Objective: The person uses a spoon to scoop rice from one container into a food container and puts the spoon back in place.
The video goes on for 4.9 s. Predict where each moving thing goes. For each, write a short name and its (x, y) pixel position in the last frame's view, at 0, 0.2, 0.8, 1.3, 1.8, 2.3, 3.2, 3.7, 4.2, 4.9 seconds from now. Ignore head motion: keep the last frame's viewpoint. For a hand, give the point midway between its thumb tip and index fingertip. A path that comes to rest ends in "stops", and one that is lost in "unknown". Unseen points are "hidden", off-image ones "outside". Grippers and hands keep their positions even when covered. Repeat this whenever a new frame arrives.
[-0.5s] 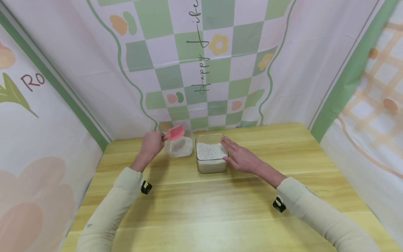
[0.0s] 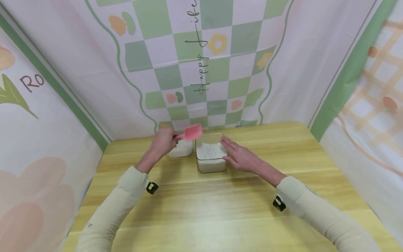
pink plastic scoop: (191, 132) (196, 136) (207, 144) (212, 147) (210, 148) (208, 150) (207, 149) (206, 149) (202, 146) (194, 143)
left hand: (189, 139) (193, 141) (207, 146) (216, 145) (215, 147) (210, 150) (205, 151) (202, 152) (199, 152) (190, 150)

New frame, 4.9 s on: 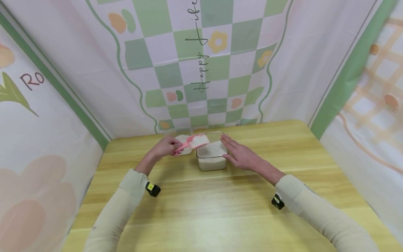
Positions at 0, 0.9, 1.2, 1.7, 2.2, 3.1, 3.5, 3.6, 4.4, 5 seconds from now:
pink plastic scoop: (194, 141) (176, 140) (173, 142) (173, 142) (171, 142) (166, 142) (165, 141) (165, 141) (172, 135) (191, 134)
left hand: (190, 149) (173, 146) (171, 147) (171, 146) (169, 146) (164, 146) (163, 145) (163, 145) (170, 140) (188, 137)

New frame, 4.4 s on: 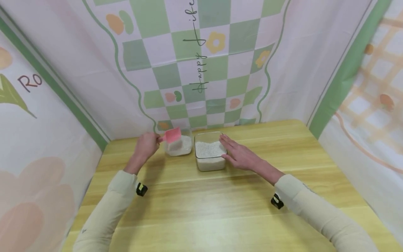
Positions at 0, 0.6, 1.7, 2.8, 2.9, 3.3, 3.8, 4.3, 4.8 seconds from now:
pink plastic scoop: (171, 136) (189, 134) (208, 143) (210, 147) (210, 147) (209, 148) (207, 148) (205, 145) (201, 144)
left hand: (169, 140) (187, 138) (206, 141) (214, 146) (214, 146) (211, 147) (205, 149) (202, 147) (198, 147)

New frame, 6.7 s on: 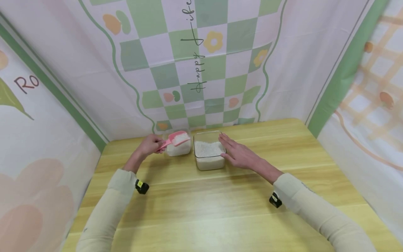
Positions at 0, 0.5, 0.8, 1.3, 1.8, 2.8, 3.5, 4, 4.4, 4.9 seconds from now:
pink plastic scoop: (175, 139) (172, 140) (171, 140) (170, 140) (169, 139) (166, 138) (177, 134) (189, 136) (197, 137) (205, 143)
left hand: (173, 145) (171, 145) (170, 145) (170, 146) (169, 144) (163, 144) (175, 140) (185, 140) (192, 141) (210, 145)

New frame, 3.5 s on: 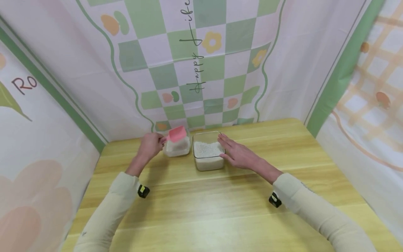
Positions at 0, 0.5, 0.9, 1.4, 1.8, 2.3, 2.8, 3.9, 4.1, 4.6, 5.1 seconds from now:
pink plastic scoop: (176, 134) (188, 136) (196, 138) (204, 144) (208, 147) (207, 148) (205, 148) (206, 147) (204, 146) (202, 145) (196, 142)
left hand: (174, 141) (184, 140) (191, 141) (209, 145) (212, 147) (211, 145) (207, 148) (201, 148) (199, 148) (197, 148) (192, 147)

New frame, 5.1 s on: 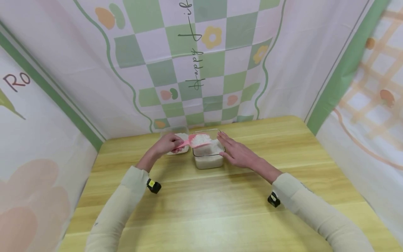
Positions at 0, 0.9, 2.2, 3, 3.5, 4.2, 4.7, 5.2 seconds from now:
pink plastic scoop: (195, 141) (176, 139) (169, 140) (166, 142) (165, 142) (163, 140) (165, 137) (179, 131)
left hand: (191, 145) (173, 144) (167, 144) (164, 145) (162, 145) (161, 142) (162, 141) (176, 136)

